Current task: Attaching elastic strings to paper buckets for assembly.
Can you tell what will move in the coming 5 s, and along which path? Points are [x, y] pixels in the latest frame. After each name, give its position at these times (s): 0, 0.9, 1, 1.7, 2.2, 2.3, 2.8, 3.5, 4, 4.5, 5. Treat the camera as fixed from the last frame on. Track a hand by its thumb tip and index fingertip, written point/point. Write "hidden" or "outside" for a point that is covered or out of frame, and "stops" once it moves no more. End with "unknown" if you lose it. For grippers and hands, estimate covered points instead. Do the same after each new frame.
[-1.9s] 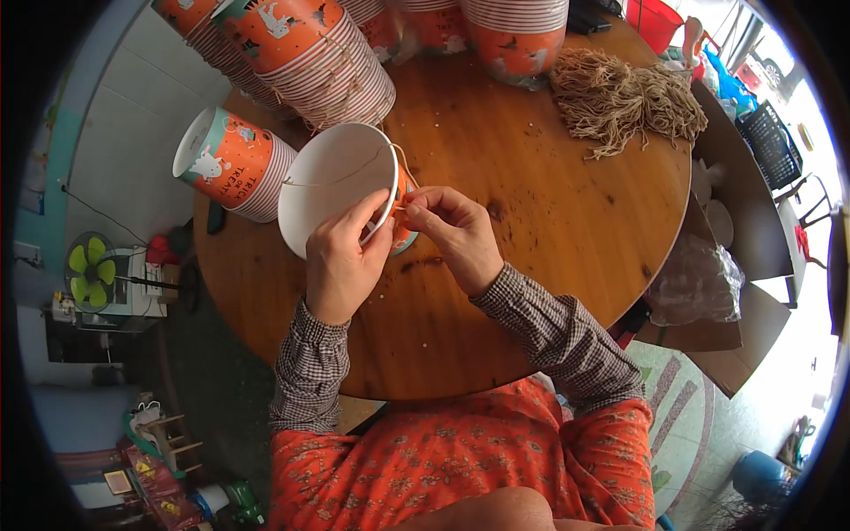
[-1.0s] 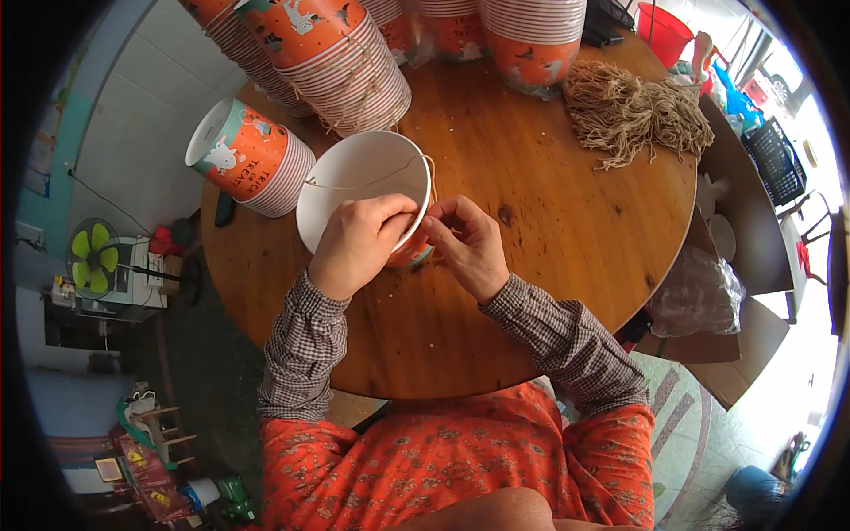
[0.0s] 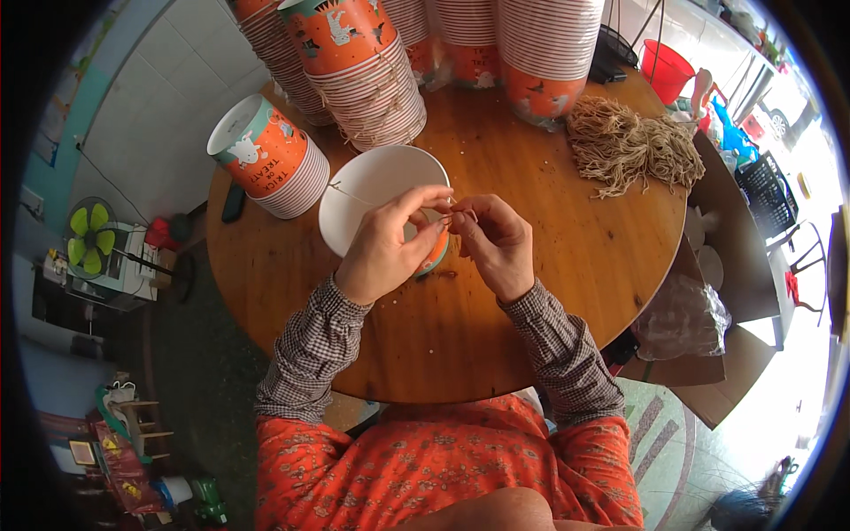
tan elastic string: [365, 203] [369, 191] [373, 188] [361, 194] [456, 208] [456, 205] [454, 216] [369, 193] [372, 189] [377, 192] [438, 237]
left hand: [437, 220]/[445, 190] [458, 219]/[456, 215] [460, 223]/[457, 222] [448, 208]/[455, 211] [443, 219]/[441, 217] [442, 211]/[441, 211] [442, 206]/[438, 207] [452, 216]/[447, 214] [449, 219]/[450, 222] [442, 226]/[445, 229] [436, 233]/[438, 234]
right hand: [455, 218]/[455, 212] [478, 208]/[477, 196] [472, 208]/[473, 195] [463, 222]/[467, 216] [482, 204]/[482, 203] [480, 206]/[478, 202] [484, 218]/[478, 208] [470, 227]/[463, 212] [469, 212]/[457, 201] [456, 224]/[438, 216] [449, 239]/[440, 222]

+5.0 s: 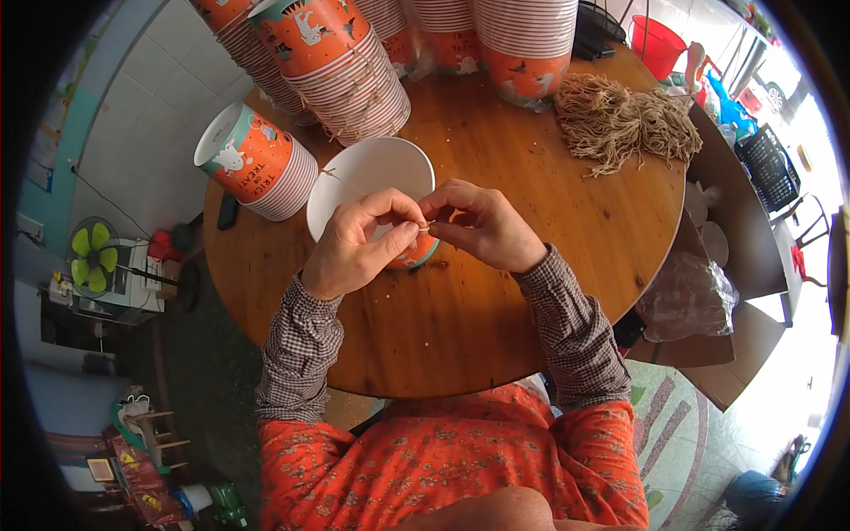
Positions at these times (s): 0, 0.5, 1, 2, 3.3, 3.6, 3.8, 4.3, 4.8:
tan elastic string: [420, 228] [419, 209] [421, 230] [394, 189] [385, 190] [384, 189] [359, 194] [348, 198] [422, 222]
left hand: [415, 225]/[418, 225] [404, 222]/[409, 220] [405, 230]/[411, 224] [400, 228]/[402, 223] [406, 222]/[406, 209] [407, 222]/[408, 214] [410, 221]/[417, 220] [410, 221]/[420, 215] [412, 231]/[411, 231]
right hand: [432, 230]/[422, 212] [447, 220]/[445, 209] [445, 202]/[436, 201] [429, 216]/[422, 207] [430, 229]/[431, 221] [436, 225]/[432, 213] stops

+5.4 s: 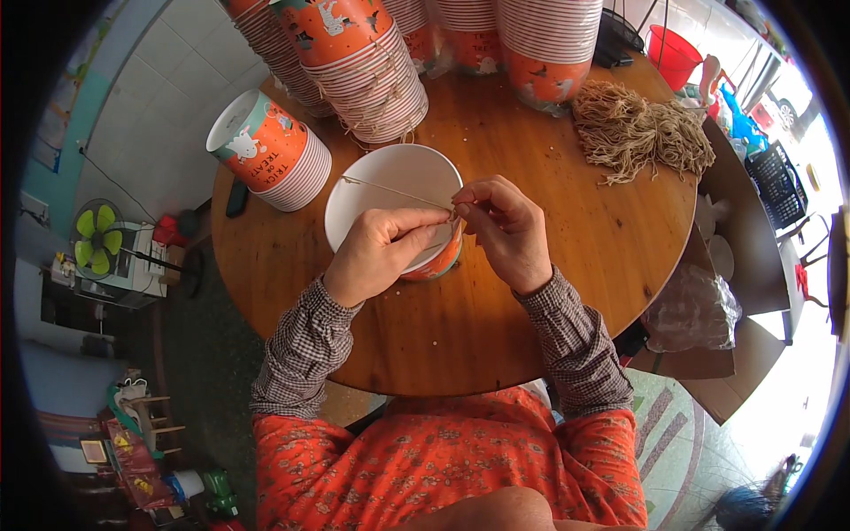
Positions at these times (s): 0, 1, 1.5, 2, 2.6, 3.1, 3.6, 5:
orange paper bucket: [394, 207] [403, 205] [408, 216] [402, 227] [396, 251] [393, 262] [389, 269] [392, 261]
tan elastic string: [405, 195] [412, 193] [431, 238] [433, 178] [374, 257] [366, 270] [360, 268] [385, 243]
left hand: [433, 228]/[446, 217] [435, 233]/[453, 225] [406, 240]/[415, 231] [425, 259]/[410, 232] [372, 261]/[372, 251] [363, 271]/[362, 261] [355, 273]/[353, 262] [344, 296]/[339, 292]
right hand: [462, 213]/[462, 202] [471, 202]/[465, 205] [460, 217]/[450, 216] [419, 249]/[413, 238] [381, 260]/[384, 250] [373, 273]/[376, 264] [368, 276]/[369, 259] [453, 181]/[455, 176]

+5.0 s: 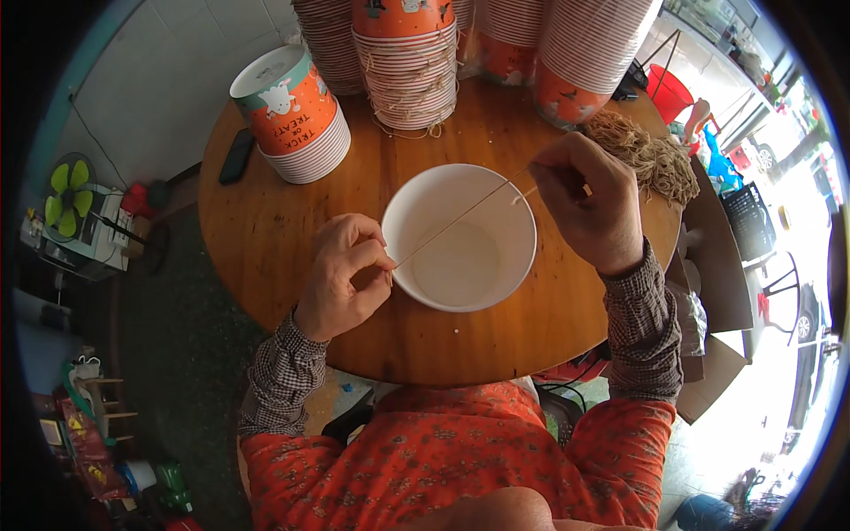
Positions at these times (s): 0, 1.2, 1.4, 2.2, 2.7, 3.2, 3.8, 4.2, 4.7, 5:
orange paper bucket: [460, 238] [506, 95] outside outside stops
tan elastic string: [458, 219] [554, 98] hidden hidden hidden hidden hidden hidden hidden hidden
orange paper bucket: [283, 101] [283, 101] [283, 101] [283, 101] [279, 104] [286, 103] [284, 96] [276, 75] [404, 120] [437, 149]
left hand: [383, 273]/[383, 266] [415, 171]/[408, 141] [417, 209]/[421, 184] [440, 244]/[440, 231] [312, 174]/[302, 164] [326, 179]/[309, 156] [319, 173]/[306, 151] [321, 173]/[309, 152] [371, 191]/[338, 163] [415, 219]/[421, 199]
right hand: [544, 172]/[548, 168] [551, 171]/[550, 170] [579, 37]/[577, 37] outside [276, 91]/[275, 75] [280, 86]/[278, 83] [269, 74]/[271, 71] [257, 32]/[263, 30] [500, 83]/[490, 90] [548, 177]/[543, 176]

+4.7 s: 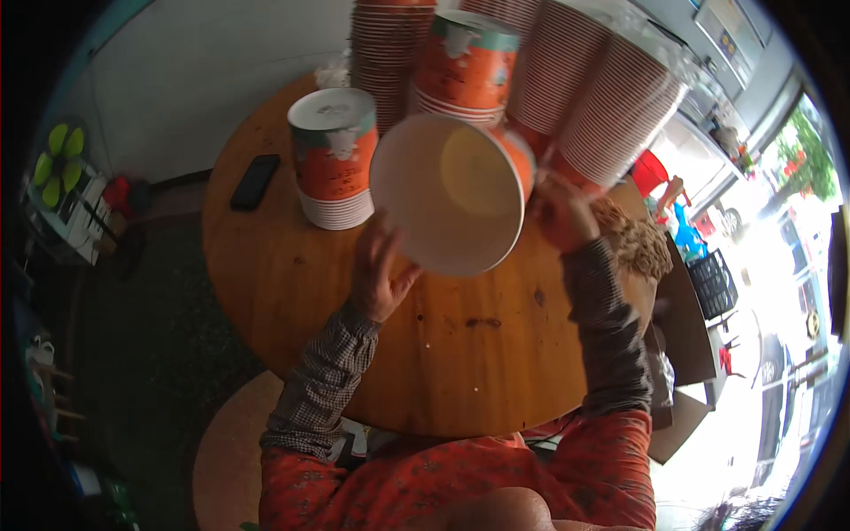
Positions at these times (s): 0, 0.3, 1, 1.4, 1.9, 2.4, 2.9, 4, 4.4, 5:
orange paper bucket: [452, 192] [475, 224] [463, 214] [465, 213] [465, 213] [465, 213] [465, 213] [466, 215] [451, 230] [454, 231]
tan elastic string: hidden hidden hidden hidden [552, 269] [540, 274] [538, 276] [541, 268] [526, 278] [527, 280]
left hand: [417, 254]/[400, 224] [450, 285]/[463, 268] [456, 254]/[468, 239] [463, 281]/[477, 261] [459, 275]/[465, 297] [464, 286]/[460, 304] [466, 293]/[465, 290] [448, 252]/[454, 227] [473, 272]/[474, 263] [472, 276]/[476, 267]
right hand: [538, 175]/[528, 179] [549, 253]/[543, 252] [595, 244]/[596, 244] [596, 242]/[595, 241] [495, 290]/[492, 286] [483, 298]/[482, 294] [485, 297]/[486, 289] [481, 302]/[482, 296] [465, 318]/[469, 313] [466, 319]/[471, 312]

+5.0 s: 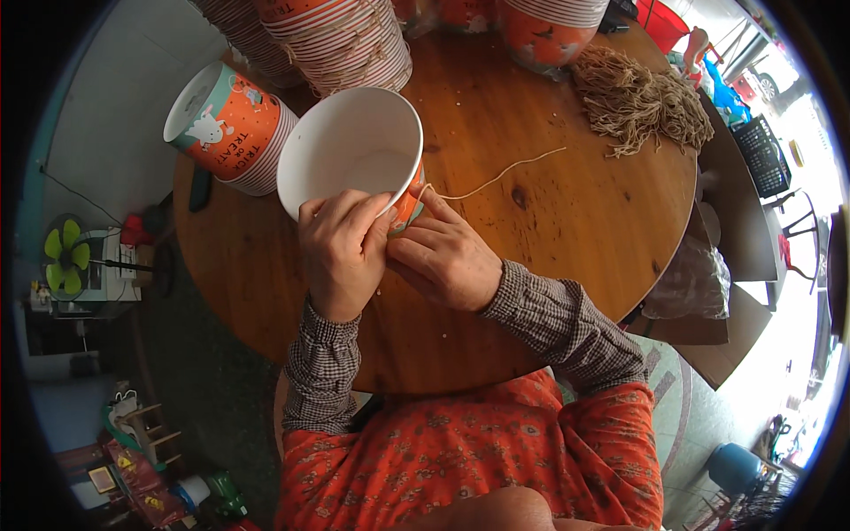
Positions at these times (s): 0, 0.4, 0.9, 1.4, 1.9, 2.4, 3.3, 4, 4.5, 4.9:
tan elastic string: [478, 190] [480, 190] [498, 179] stops
left hand: [387, 209]/[385, 197] [387, 206]/[390, 186] [391, 202]/[389, 193] [370, 182]/[361, 189] [390, 193]/[382, 165] unknown
right hand: [399, 265]/[400, 256] [402, 259]/[398, 252] [421, 209]/[420, 207] [441, 178]/[427, 186] [442, 172]/[431, 178] [436, 171]/[426, 176] [430, 174]/[422, 180] [427, 208]/[424, 207] [417, 214]/[417, 203] [421, 201]/[422, 202]

